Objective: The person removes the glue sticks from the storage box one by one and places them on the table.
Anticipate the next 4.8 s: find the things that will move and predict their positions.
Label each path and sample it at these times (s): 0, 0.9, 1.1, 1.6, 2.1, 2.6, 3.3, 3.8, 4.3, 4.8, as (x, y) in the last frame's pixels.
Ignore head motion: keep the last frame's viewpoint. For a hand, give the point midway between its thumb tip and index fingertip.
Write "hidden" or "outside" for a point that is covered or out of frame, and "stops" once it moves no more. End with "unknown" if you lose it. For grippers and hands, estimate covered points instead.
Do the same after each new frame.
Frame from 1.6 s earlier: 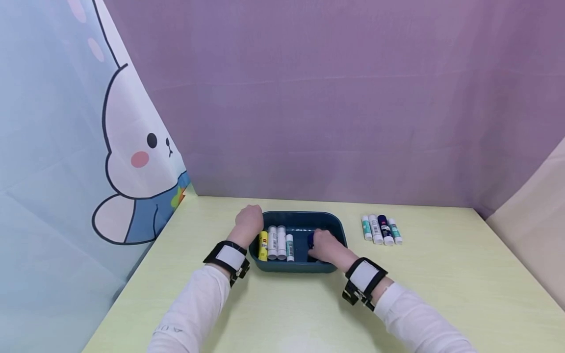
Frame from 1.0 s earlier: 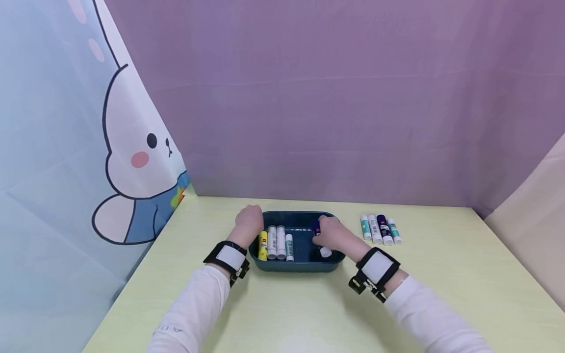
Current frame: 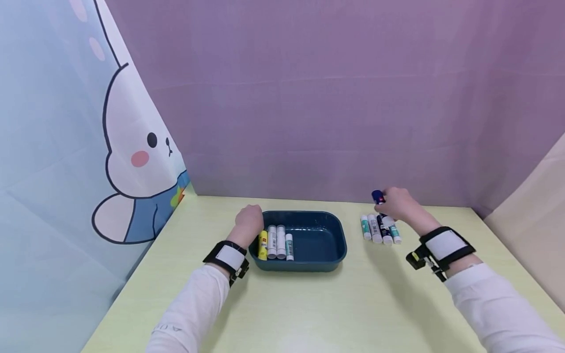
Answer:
navy blue glue stick: hidden (410, 218) (408, 221) (404, 228) stops

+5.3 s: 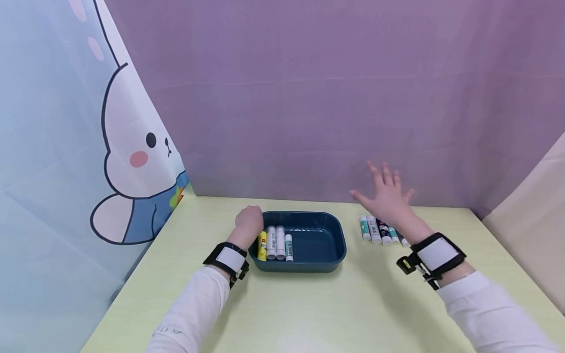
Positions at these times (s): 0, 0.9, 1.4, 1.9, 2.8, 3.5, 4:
right hand: (358, 177) (295, 216) (287, 237) (285, 244) (283, 245) (286, 246) (290, 240)

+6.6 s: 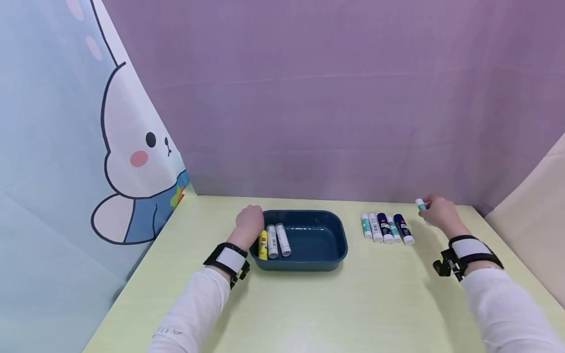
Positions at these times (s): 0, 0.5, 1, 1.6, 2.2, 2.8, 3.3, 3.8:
white and teal glue stick: (424, 211) (416, 224) (413, 228) stops
right hand: (422, 208) (414, 221) (412, 225) (412, 224) (411, 224) (415, 221) (405, 191) (376, 174)

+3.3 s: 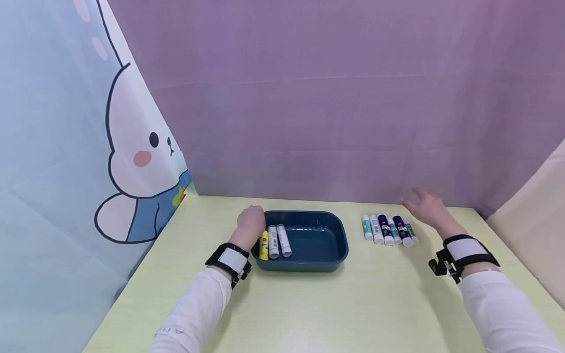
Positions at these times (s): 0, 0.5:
right hand: (406, 193) (377, 175)

